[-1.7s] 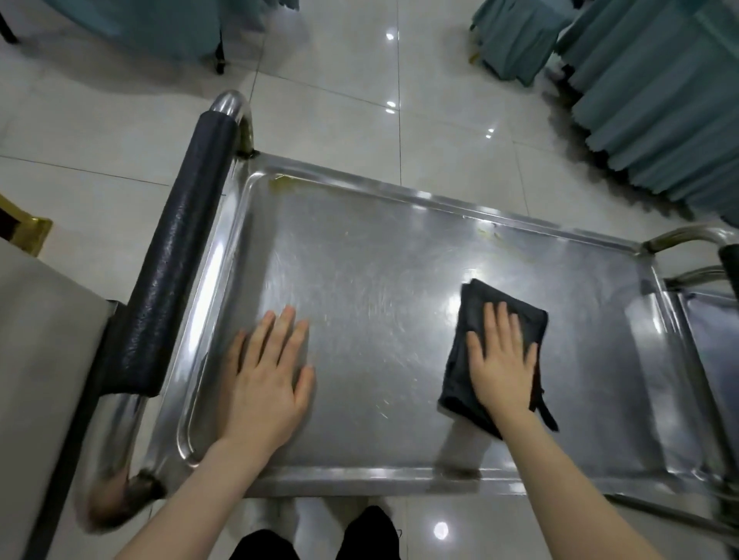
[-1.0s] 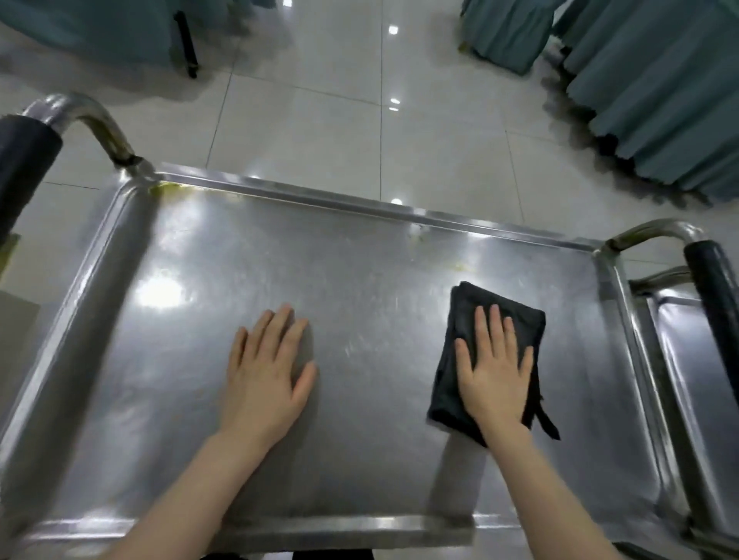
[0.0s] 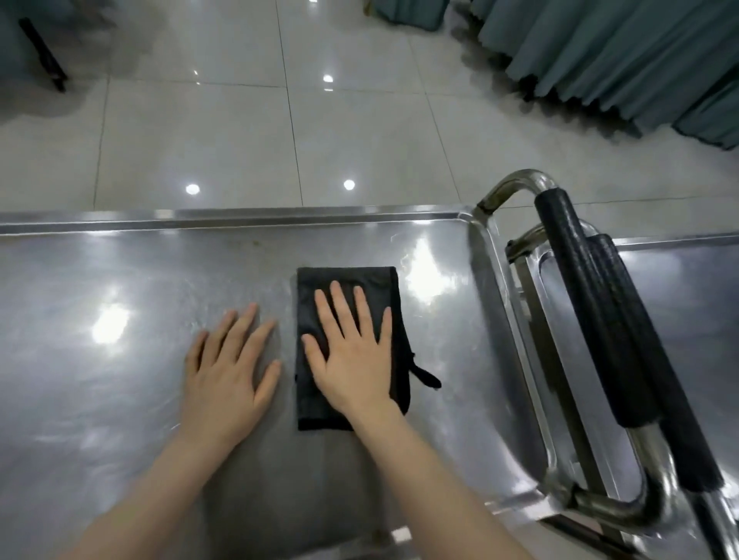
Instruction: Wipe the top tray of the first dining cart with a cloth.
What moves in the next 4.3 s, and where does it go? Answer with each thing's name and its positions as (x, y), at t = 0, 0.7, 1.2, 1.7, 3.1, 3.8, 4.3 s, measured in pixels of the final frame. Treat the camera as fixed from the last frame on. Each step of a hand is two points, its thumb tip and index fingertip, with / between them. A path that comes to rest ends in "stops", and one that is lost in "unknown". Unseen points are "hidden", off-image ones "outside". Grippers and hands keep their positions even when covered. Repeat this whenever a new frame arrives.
black cleaning cloth: (352, 348) (323, 269) (338, 246) (425, 243) (155, 250) outside outside
left hand: (275, 363)/(266, 325) (238, 337)/(225, 302) (236, 338)/(223, 301) (238, 339)/(226, 302) outside outside outside
right hand: (309, 336)/(325, 293) (287, 265)/(298, 225) (297, 226)/(315, 189) (392, 214)/(410, 191) (97, 231)/(118, 190) outside outside

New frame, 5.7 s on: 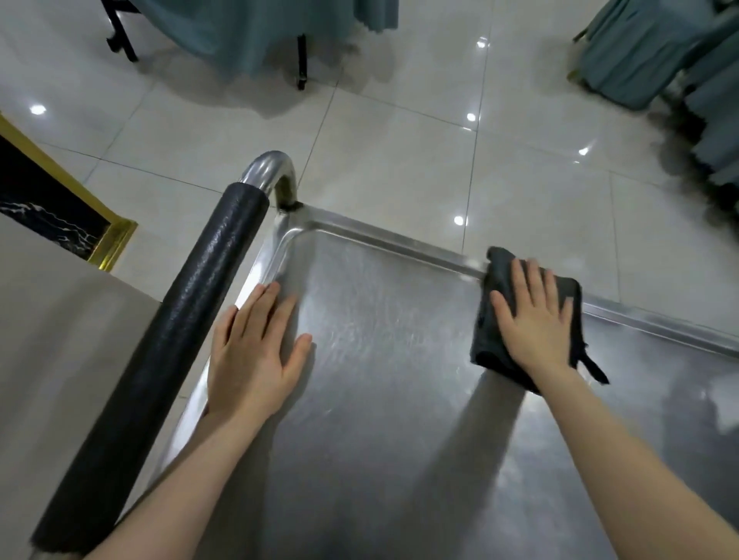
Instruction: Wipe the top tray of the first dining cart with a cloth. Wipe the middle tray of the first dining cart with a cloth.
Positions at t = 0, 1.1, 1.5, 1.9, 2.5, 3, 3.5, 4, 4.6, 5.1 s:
black cleaning cloth: (529, 321) (671, 529) (411, 520) outside outside outside (368, 545) (368, 461) (336, 449) (299, 440)
left hand: (305, 332)/(289, 297) outside/(429, 526) outside outside outside outside (301, 559)/(307, 533) (273, 554)/(283, 527) (250, 536)/(261, 517) (234, 538)/(235, 516)
right hand: (499, 293)/(521, 263) (629, 506)/(640, 457) (359, 520)/(373, 456) outside outside outside (337, 550)/(341, 517) (340, 457)/(350, 425) (301, 449)/(310, 416) (257, 446)/(268, 410)

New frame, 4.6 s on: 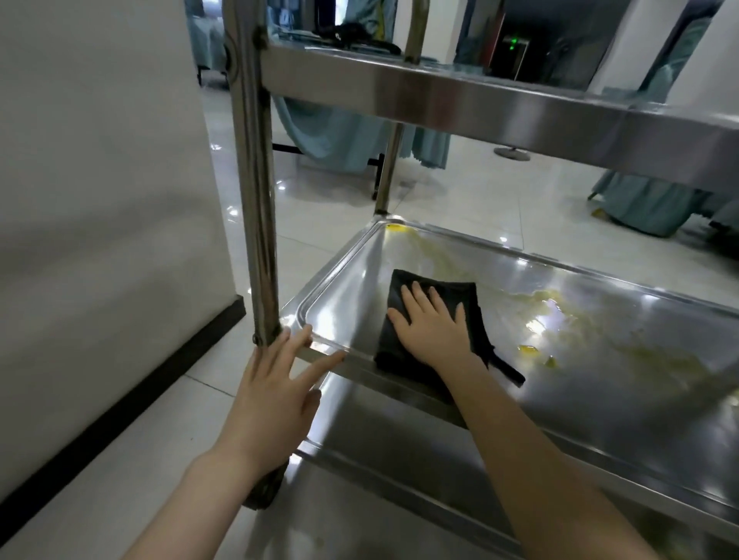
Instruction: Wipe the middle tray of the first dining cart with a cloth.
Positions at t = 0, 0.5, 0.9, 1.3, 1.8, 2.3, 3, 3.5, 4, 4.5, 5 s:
black cleaning cloth: (433, 330) (386, 313) (363, 326) (347, 351) (396, 363) (408, 316) (490, 382) (517, 362) (544, 334) (575, 350) (627, 404)
left hand: (314, 391)/(339, 350) (296, 373)/(308, 332) (284, 361)/(307, 329) (275, 364)/(291, 319) (321, 337)/(326, 319) (351, 336)/(355, 313) (418, 345)/(435, 319) (449, 349)/(458, 320) (486, 351)/(487, 327) (531, 368)/(531, 341) (527, 376)/(530, 352)
right hand: (392, 308)/(402, 285) (340, 296)/(354, 272) (321, 317)/(319, 292) (305, 346)/(293, 314) (356, 339)/(358, 307) (375, 293)/(382, 271) (450, 358)/(452, 322) (476, 338)/(480, 309) (508, 313)/(519, 295) (534, 322)/(550, 306) (580, 370)/(586, 337)

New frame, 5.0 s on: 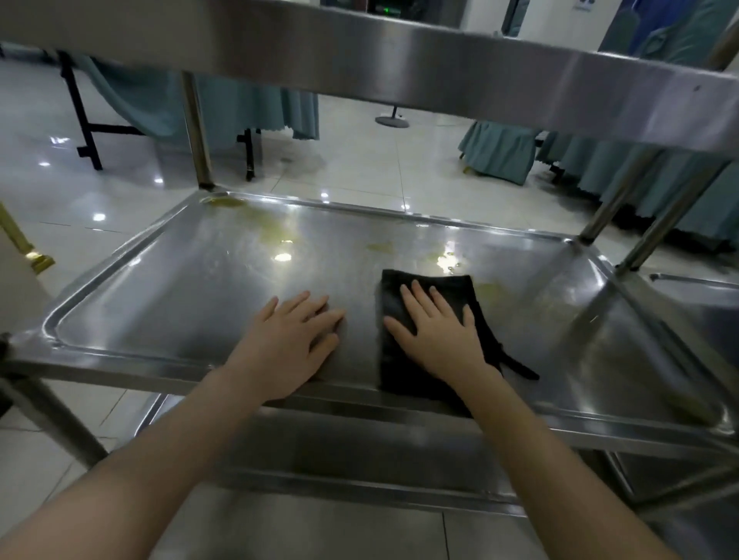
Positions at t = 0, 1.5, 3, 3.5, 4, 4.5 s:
black cleaning cloth: (436, 336) (496, 320) (539, 318) (539, 308) (569, 334) (619, 370)
left hand: (332, 333)/(344, 308) (421, 347)/(420, 316) (480, 343)/(463, 313) (478, 344)/(461, 314) (481, 348)/(463, 316) (483, 348)/(463, 314)
right hand: (390, 314)/(403, 281) (458, 298)/(468, 276) (503, 307)/(504, 284) (507, 298)/(506, 276) (533, 318)/(527, 292) (581, 361)/(564, 323)

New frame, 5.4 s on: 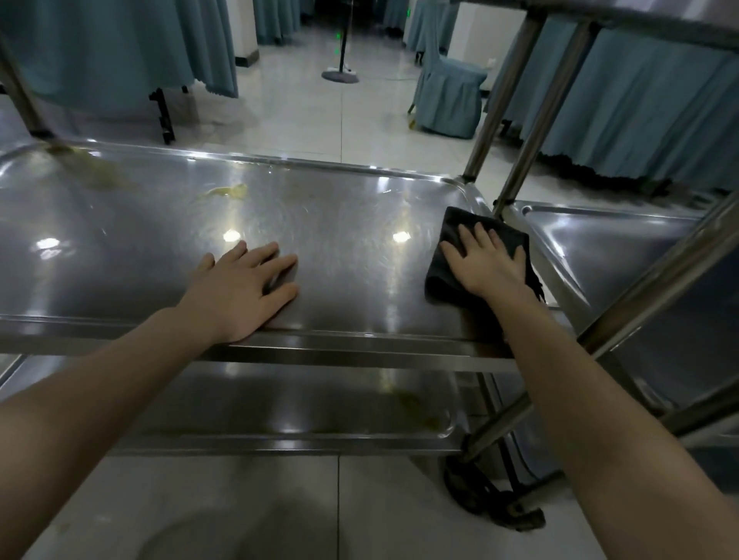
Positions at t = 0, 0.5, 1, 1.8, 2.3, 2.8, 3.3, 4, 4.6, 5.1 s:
black cleaning cloth: (483, 261) (349, 300) (360, 305) (453, 302) (511, 306) (513, 322) (342, 333) (318, 338) (173, 329) (28, 316)
left hand: (294, 281)/(293, 252) (252, 289)/(260, 270) (191, 306)/(211, 281) (247, 303)/(237, 293) (337, 318)/(357, 287) (345, 313)/(357, 286) (149, 316)/(162, 291) (85, 339)/(129, 297) outside/(20, 284) outside
right hand: (447, 242)/(462, 224) (292, 291)/(313, 255) (305, 292)/(332, 257) (405, 282)/(428, 257) (486, 273)/(529, 263) (472, 303)/(491, 274) (308, 365)/(318, 318) (285, 357)/(292, 308) (118, 348)/(147, 281) outside

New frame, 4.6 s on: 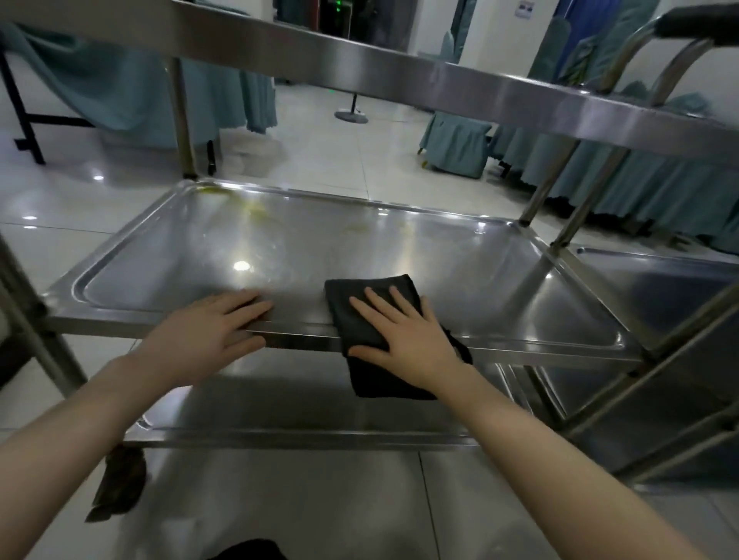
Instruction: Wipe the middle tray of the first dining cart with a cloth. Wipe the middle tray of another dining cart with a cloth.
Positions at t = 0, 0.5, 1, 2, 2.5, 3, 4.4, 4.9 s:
black cleaning cloth: (387, 336) (276, 325) (314, 333) (128, 283) (372, 284) (291, 280) (308, 264) hidden
left hand: (263, 333)/(266, 301) (171, 326)/(180, 301) (86, 342)/(108, 312) (23, 330)/(33, 283) (203, 290)/(211, 275) (228, 276)/(226, 255) (200, 246)/(204, 240) unknown
right hand: (355, 348)/(356, 300) (224, 337)/(239, 284) (266, 343)/(274, 294) (67, 275)/(68, 249) (348, 265)/(356, 248) (262, 261)/(259, 242) (301, 231)/(296, 242) unknown

